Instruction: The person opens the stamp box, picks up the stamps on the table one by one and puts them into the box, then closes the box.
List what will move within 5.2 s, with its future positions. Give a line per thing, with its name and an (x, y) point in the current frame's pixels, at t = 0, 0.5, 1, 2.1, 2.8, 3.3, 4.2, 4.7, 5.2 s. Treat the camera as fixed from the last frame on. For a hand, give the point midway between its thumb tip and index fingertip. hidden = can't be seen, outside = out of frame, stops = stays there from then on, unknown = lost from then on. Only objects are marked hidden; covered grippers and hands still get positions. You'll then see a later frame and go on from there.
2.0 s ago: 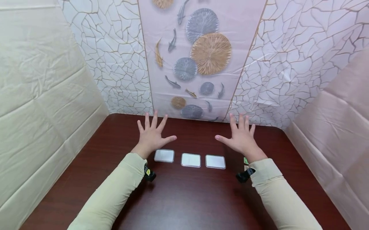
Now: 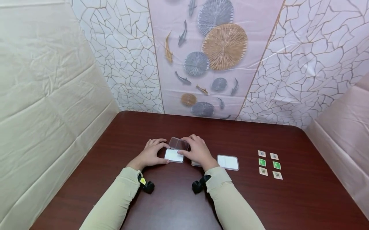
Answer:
clear plastic box lid: (196, 163) (196, 163) (196, 163) (201, 157) (202, 156) (205, 148) (200, 141) stops
left hand: (173, 154) (173, 154) (173, 154) (198, 157) (199, 158) (199, 158) (199, 158) (210, 158) (221, 161)
right hand: (184, 145) (185, 139) (183, 139) (207, 156) (207, 158) (211, 149) (206, 140) (227, 154) (232, 162)

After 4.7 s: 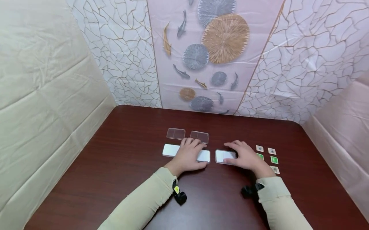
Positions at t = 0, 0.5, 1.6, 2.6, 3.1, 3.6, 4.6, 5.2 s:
clear plastic box lid: (225, 157) (229, 159) (227, 144) (224, 140) stops
pale pink stamp: (259, 149) (259, 149) (259, 149) (260, 148) (260, 148) (261, 146) (225, 155) (222, 157)
left hand: (209, 153) (220, 157) stops
right hand: (226, 150) (231, 158) (232, 144) (253, 138) (262, 145) (263, 145) (226, 153) (223, 155)

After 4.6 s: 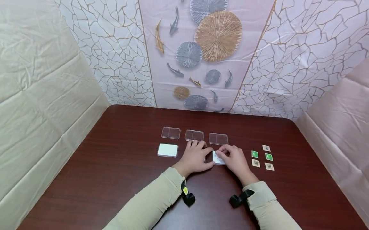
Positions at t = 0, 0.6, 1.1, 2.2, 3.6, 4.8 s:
pale pink stamp: (266, 148) (266, 148) (266, 148) (266, 148) (259, 145) (228, 156)
right hand: (221, 151) (218, 153) (219, 151) (268, 145) (263, 142) (231, 154)

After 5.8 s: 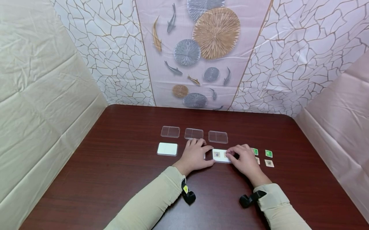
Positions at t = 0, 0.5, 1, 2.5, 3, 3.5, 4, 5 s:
green stamp: (255, 151) (255, 151) (255, 151) (255, 149) (253, 147) (234, 144) (202, 147) (191, 151)
left hand: (217, 154) (216, 153) (205, 151) (195, 151) (195, 151) (193, 151) stops
right hand: (230, 153) (232, 151) (249, 146) (258, 146) (256, 147) (237, 142) (206, 145) (193, 146)

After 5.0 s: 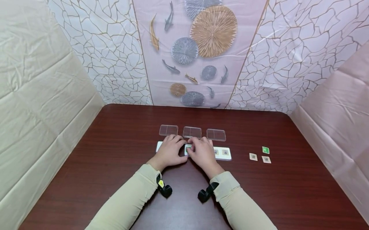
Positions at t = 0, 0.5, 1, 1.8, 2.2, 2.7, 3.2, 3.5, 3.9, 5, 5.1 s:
green stamp: (266, 150) (266, 150) (266, 150) (267, 149) (269, 146) (253, 141) (221, 139) (207, 142) (198, 148) stops
left hand: (190, 149) (191, 149) (190, 150) (190, 149) (190, 149) (190, 149) (190, 149) (190, 149) (190, 149) (187, 146) (183, 145)
right hand: (192, 145) (208, 140) (261, 143) (269, 148) (271, 143) (255, 139) (226, 137) (211, 140) (200, 147) (217, 142) (227, 142)

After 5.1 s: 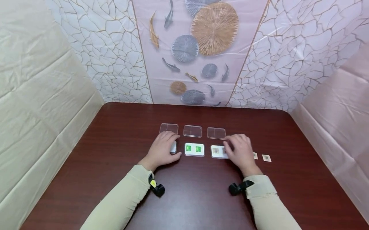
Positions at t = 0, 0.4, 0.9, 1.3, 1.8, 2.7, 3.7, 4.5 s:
beige stamp: (255, 156) (255, 156) (254, 155) (254, 154) (254, 151) (196, 140) (162, 145) (160, 145)
left hand: (184, 144) (168, 144) (165, 145) stops
right hand: (227, 141) (251, 149) (252, 153) (253, 152) (253, 149) (200, 140) (166, 141) (165, 141)

